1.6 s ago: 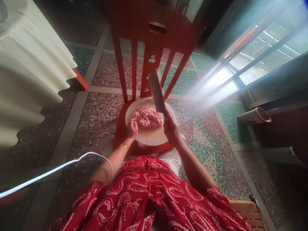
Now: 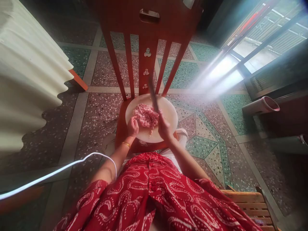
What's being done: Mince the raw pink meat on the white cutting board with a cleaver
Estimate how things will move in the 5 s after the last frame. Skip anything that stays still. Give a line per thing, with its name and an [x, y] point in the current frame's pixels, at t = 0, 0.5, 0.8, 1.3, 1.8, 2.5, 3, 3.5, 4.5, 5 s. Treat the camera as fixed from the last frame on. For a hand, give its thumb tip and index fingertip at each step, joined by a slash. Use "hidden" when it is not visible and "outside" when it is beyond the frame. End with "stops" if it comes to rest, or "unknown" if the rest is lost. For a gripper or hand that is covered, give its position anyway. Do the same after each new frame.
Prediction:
steel cleaver: [154, 95] [144, 111] [150, 104] [147, 99] [142, 96] [141, 115] [142, 119] [147, 115] [164, 91] [163, 96]
left hand: [135, 120]/[136, 118] [135, 120]/[136, 118] [134, 120]/[136, 118] [134, 120]/[136, 118] [131, 121]/[132, 119] [133, 129]/[133, 127] stops
right hand: [161, 121]/[160, 111] [156, 126]/[154, 117] [159, 124]/[157, 114] [158, 122]/[155, 112] [155, 124]/[152, 113] [150, 126]/[147, 118] [152, 133]/[149, 125] [158, 130]/[155, 122] [171, 123]/[170, 112] [168, 123]/[168, 113]

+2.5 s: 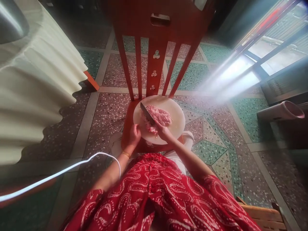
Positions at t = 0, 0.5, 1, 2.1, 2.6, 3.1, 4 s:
steel cleaver: [148, 115] [148, 119] [153, 115] [172, 92] [170, 96] [181, 117] [159, 117]
left hand: [139, 127]/[139, 125] [139, 128]/[140, 126] [139, 129]/[140, 127] [139, 128]/[140, 126] [139, 128]/[140, 126] [146, 133]/[146, 125] [151, 124]/[149, 120]
right hand: [156, 126]/[153, 118] [157, 133]/[155, 125] [163, 131]/[161, 122] [177, 124]/[176, 113] [175, 124]/[174, 114] [185, 132]/[182, 129] [166, 133]/[164, 125]

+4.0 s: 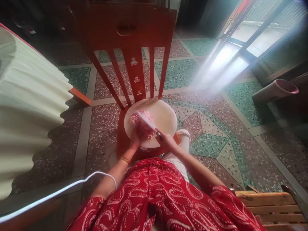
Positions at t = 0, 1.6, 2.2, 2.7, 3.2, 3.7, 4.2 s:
steel cleaver: [147, 122] [143, 119] [141, 124] [144, 140] [147, 118] [141, 115] [143, 102]
left hand: [142, 130]/[140, 126] [135, 130]/[135, 127] unknown
right hand: [156, 137]/[154, 129] [153, 133]/[150, 123] [156, 139]/[155, 132] [161, 143]/[157, 139] [156, 128]/[155, 129] [151, 127]/[149, 117] [153, 124]/[151, 114]

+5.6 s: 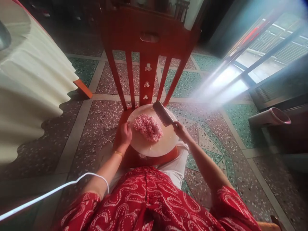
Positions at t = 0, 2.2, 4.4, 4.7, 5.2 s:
steel cleaver: [163, 114] [148, 128] [141, 130] [138, 133] [139, 131]
left hand: [130, 125]/[131, 123] [134, 131]/[136, 127] unknown
right hand: [173, 125]/[171, 125] [157, 143]/[154, 129] [151, 148]/[147, 134] [149, 150]/[145, 137] [150, 150]/[146, 136]

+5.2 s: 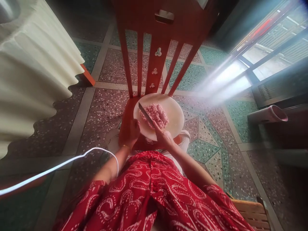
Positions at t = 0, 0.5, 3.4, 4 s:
steel cleaver: [146, 116] [146, 111] [154, 114] [158, 111]
left hand: [137, 123]/[138, 121] [137, 123]/[138, 121] [138, 123]/[139, 122] [145, 118]/[144, 118]
right hand: [156, 133]/[153, 121] [158, 133]/[154, 121] [162, 126]/[160, 114] [165, 125]/[163, 115]

